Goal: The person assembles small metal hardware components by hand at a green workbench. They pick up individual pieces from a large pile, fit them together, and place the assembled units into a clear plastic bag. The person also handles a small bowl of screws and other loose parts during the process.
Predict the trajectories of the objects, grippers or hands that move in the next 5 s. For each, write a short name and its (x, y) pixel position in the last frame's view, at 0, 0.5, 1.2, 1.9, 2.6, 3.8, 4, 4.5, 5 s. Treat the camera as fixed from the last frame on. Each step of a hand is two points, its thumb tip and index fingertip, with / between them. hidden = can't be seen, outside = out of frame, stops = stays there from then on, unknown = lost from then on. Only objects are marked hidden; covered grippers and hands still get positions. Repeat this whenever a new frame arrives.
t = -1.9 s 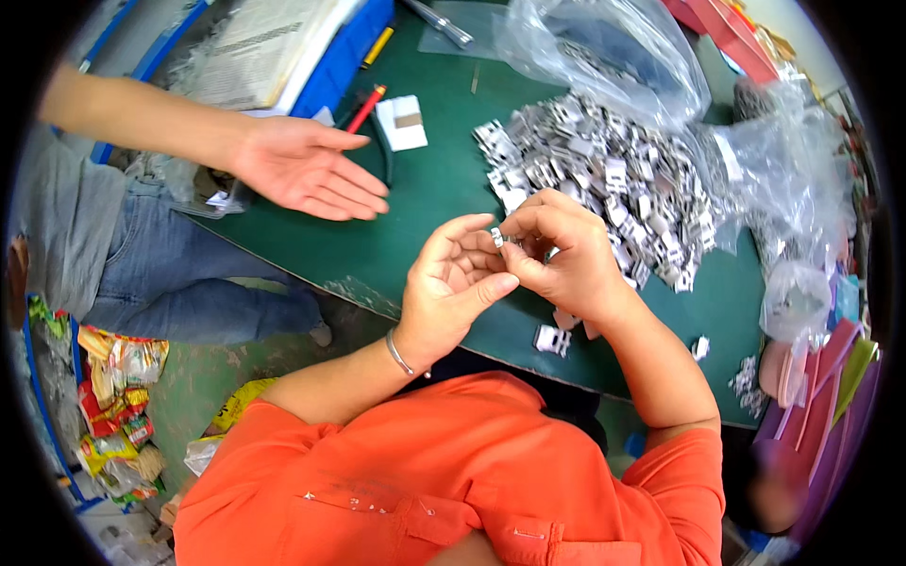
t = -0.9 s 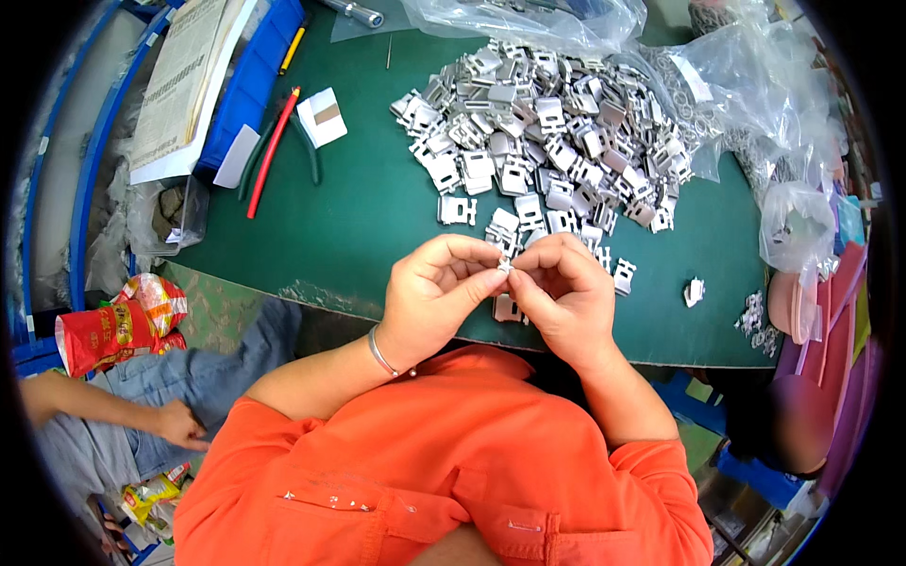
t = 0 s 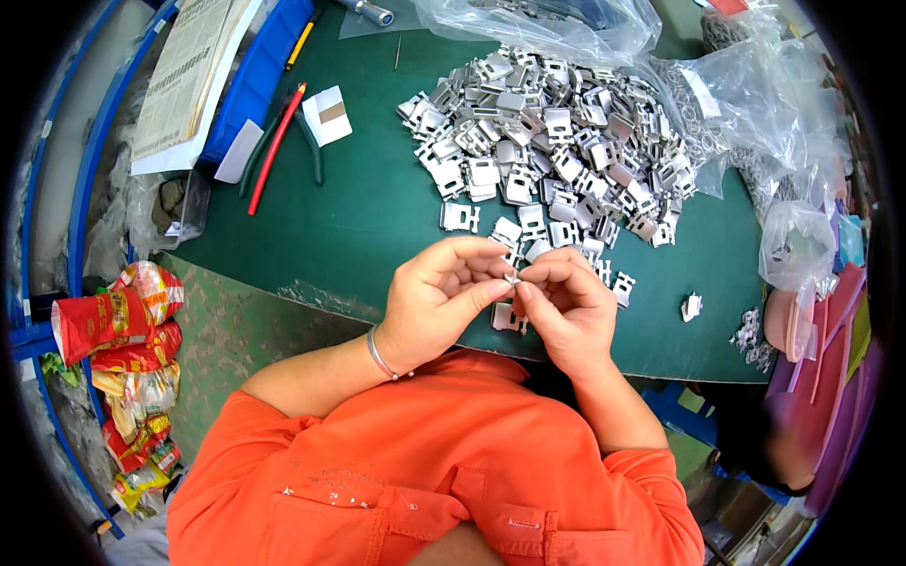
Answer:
small silver star charm with clasp: (512, 280) (511, 281) (512, 279) (513, 280) (511, 285) (520, 285) (521, 286) (664, 394) (716, 438)
left hand: (500, 287)/(503, 250) (499, 291)/(498, 250) (498, 293)/(501, 252) (501, 293)/(498, 250) (505, 300)/(501, 256) (502, 297)/(508, 283) (505, 295)/(509, 285) (495, 291)/(492, 279) (495, 258)/(499, 250)
right hand: (521, 288)/(520, 276) (519, 290)/(522, 279) (520, 290)/(527, 281) (525, 291)/(531, 279) (522, 289)/(526, 274) (527, 298)/(547, 282) (525, 298)/(546, 282) (511, 304)/(511, 284) (639, 288)/(644, 268)

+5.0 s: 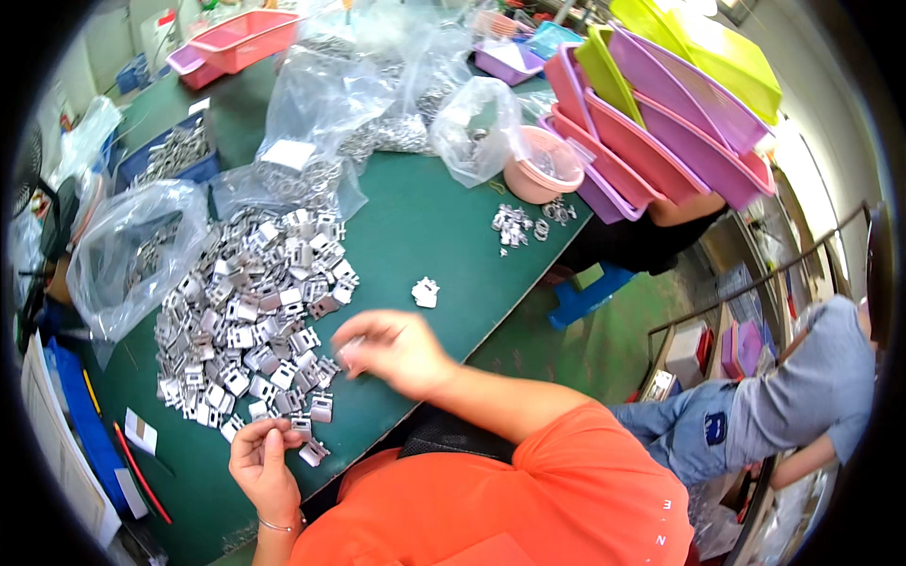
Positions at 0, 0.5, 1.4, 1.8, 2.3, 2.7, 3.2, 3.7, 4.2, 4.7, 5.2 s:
small silver star charm with clasp: (596, 299) (650, 264) (638, 276) (641, 261) (658, 263) (670, 264) hidden hidden hidden hidden hidden
left hand: (271, 431)/(270, 423) (238, 440)/(239, 435) (229, 447)/(226, 440) (229, 450)/(227, 442) (227, 450)/(227, 443) (225, 451)/(225, 443) (223, 452)/(223, 443) (228, 454)/(226, 446) (224, 436)/(210, 424) (251, 441)/(230, 423) (255, 443)/(235, 422)
right hand: (351, 350)/(342, 334) (671, 262)/(652, 252) (643, 262)/(640, 260) (654, 256)/(645, 249) (665, 247)/(655, 247) (680, 257)/(668, 252) (693, 265)/(665, 256) (702, 265)/(681, 256) (729, 318)/(720, 317) (758, 389)/(769, 394) (758, 401)/(767, 402)

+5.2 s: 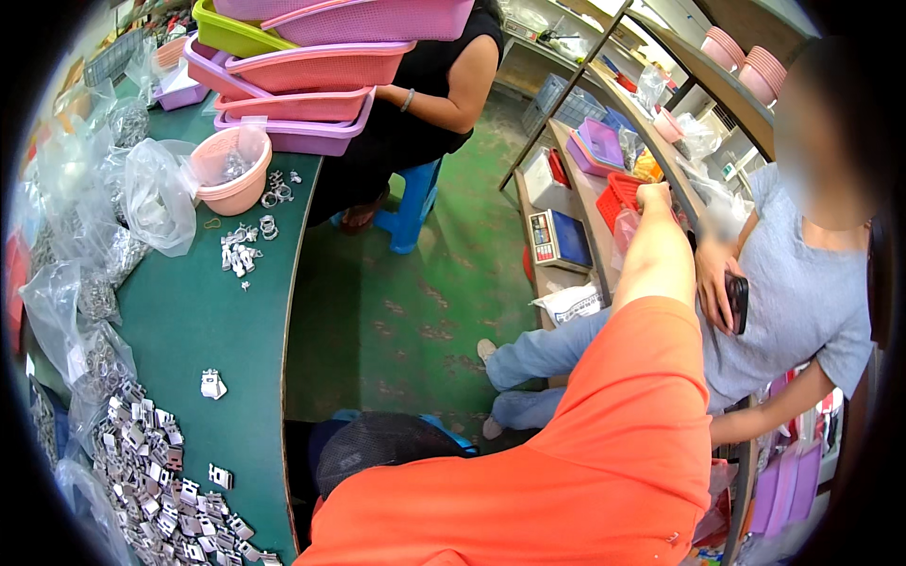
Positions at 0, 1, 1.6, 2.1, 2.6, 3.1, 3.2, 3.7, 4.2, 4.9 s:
flat silver metal buckle: hidden hidden hidden hidden (183, 488) (210, 458) (214, 458) hidden hidden hidden
left hand: outside outside (296, 558)/(268, 559) (292, 559)/(268, 560) outside outside outside (253, 563)/(232, 560) (539, 345)/(540, 314) (680, 250)/(684, 232)
right hand: (649, 192)/(661, 186) (599, 174)/(605, 170) (407, 324)/(420, 323) (242, 474)/(220, 469) (186, 486)/(180, 480) (216, 453)/(209, 448) (220, 455)/(213, 449) (375, 255)/(374, 244) (668, 233)/(683, 235) (671, 223)/(684, 220)

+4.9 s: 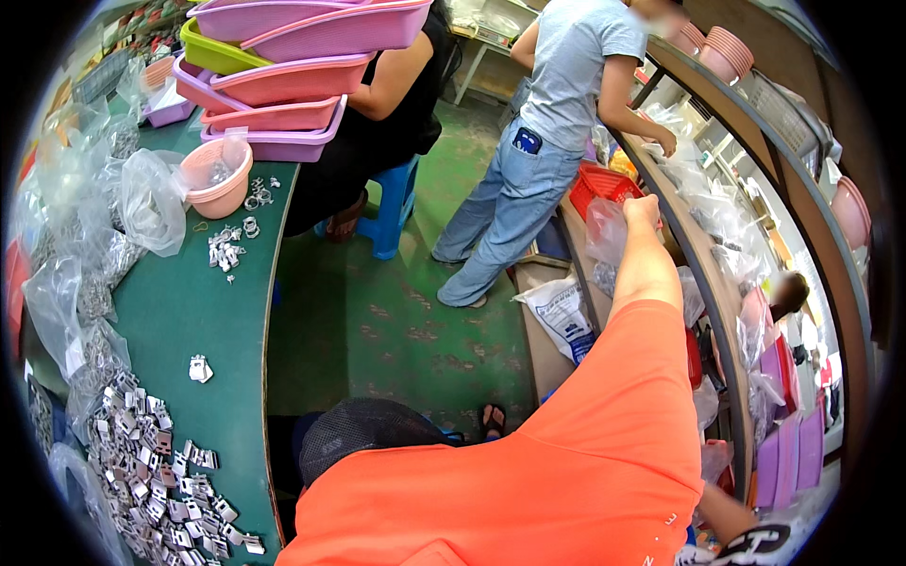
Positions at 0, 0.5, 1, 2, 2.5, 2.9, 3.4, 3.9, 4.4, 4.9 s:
clear plastic bag of tiny metal parts: hidden hidden hidden hidden hidden (681, 145) (648, 162) (544, 130) (150, 469) outside
left hand: (646, 226)/(649, 209) (645, 219)/(649, 198) (434, 338)/(410, 295) (261, 564)/(232, 557) (253, 565)/(227, 561) (250, 565)/(226, 564) outside outside (269, 563)/(203, 543) outside
right hand: (633, 200)/(647, 197) (625, 197)/(639, 192) (616, 189)/(629, 186) (617, 186)/(630, 190) (629, 173)/(660, 187) (643, 160)/(664, 168) (637, 140)/(643, 138) (566, 97)/(540, 89) (129, 374)/(127, 394) outside

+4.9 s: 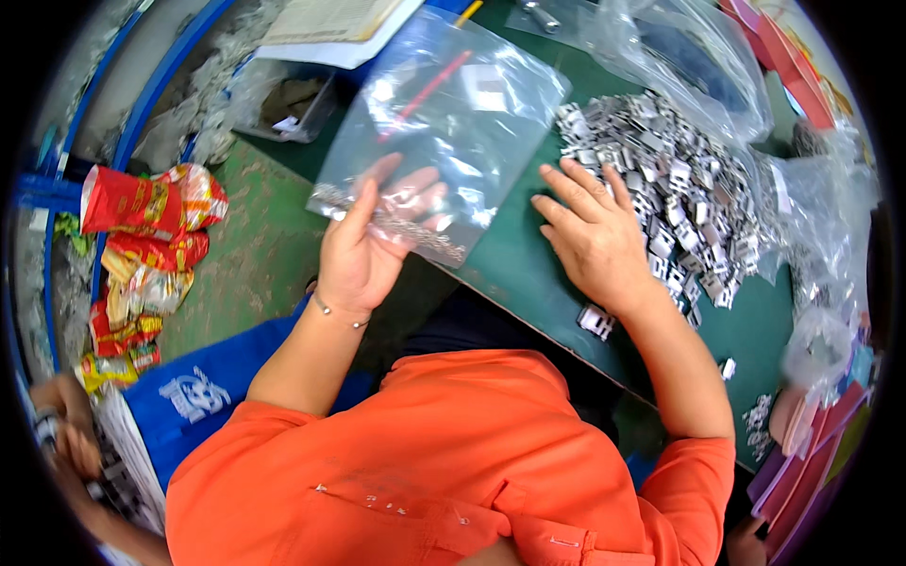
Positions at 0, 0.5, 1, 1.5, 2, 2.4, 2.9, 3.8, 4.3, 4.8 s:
clear plastic bag of tiny metal parts: (436, 141) (454, 168) (448, 171) (459, 176) (475, 187) (461, 207) (460, 199) (479, 213) (485, 211) (491, 198)
left hand: (365, 179)/(401, 152) (352, 156)/(420, 147) (350, 155)/(408, 141) (354, 155)/(407, 141) (398, 212)/(405, 209) (394, 247)/(400, 234) (404, 272)/(410, 253) (441, 219)/(440, 206) (453, 261)/(443, 243) (443, 225)/(447, 205)
right hand: (560, 225)/(556, 199) (606, 179)/(591, 143) (607, 181)/(589, 142) (604, 183)/(587, 148) (519, 296)/(520, 247) (518, 310)/(524, 283) (536, 306)/(538, 295) (632, 228)/(639, 221) (580, 276)/(586, 258) (611, 241)/(614, 229)

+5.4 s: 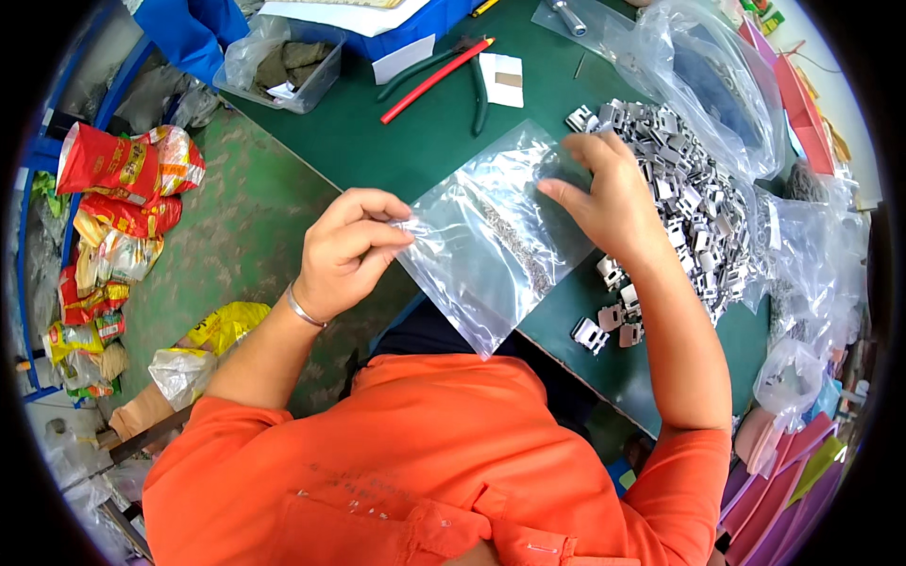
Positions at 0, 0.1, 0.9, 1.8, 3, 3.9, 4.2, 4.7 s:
clear plastic bag of tiny metal parts: (495, 238) (490, 236) (497, 162) (468, 146) (475, 172) (473, 156) (465, 164) (485, 149)
left hand: (400, 243)/(407, 236) (393, 240)/(404, 232) (375, 117)/(379, 111) (383, 106)/(389, 107) (422, 114)/(431, 114) (420, 107)/(428, 114) (402, 107)/(410, 101) (372, 169)/(373, 166)
right hand: (554, 186)/(574, 140) (549, 184)/(571, 145) (597, 174)/(599, 176) (570, 167)/(567, 172) (457, 168)/(441, 110) (477, 172)/(451, 153) (502, 220)/(462, 205) (618, 221)/(587, 211)

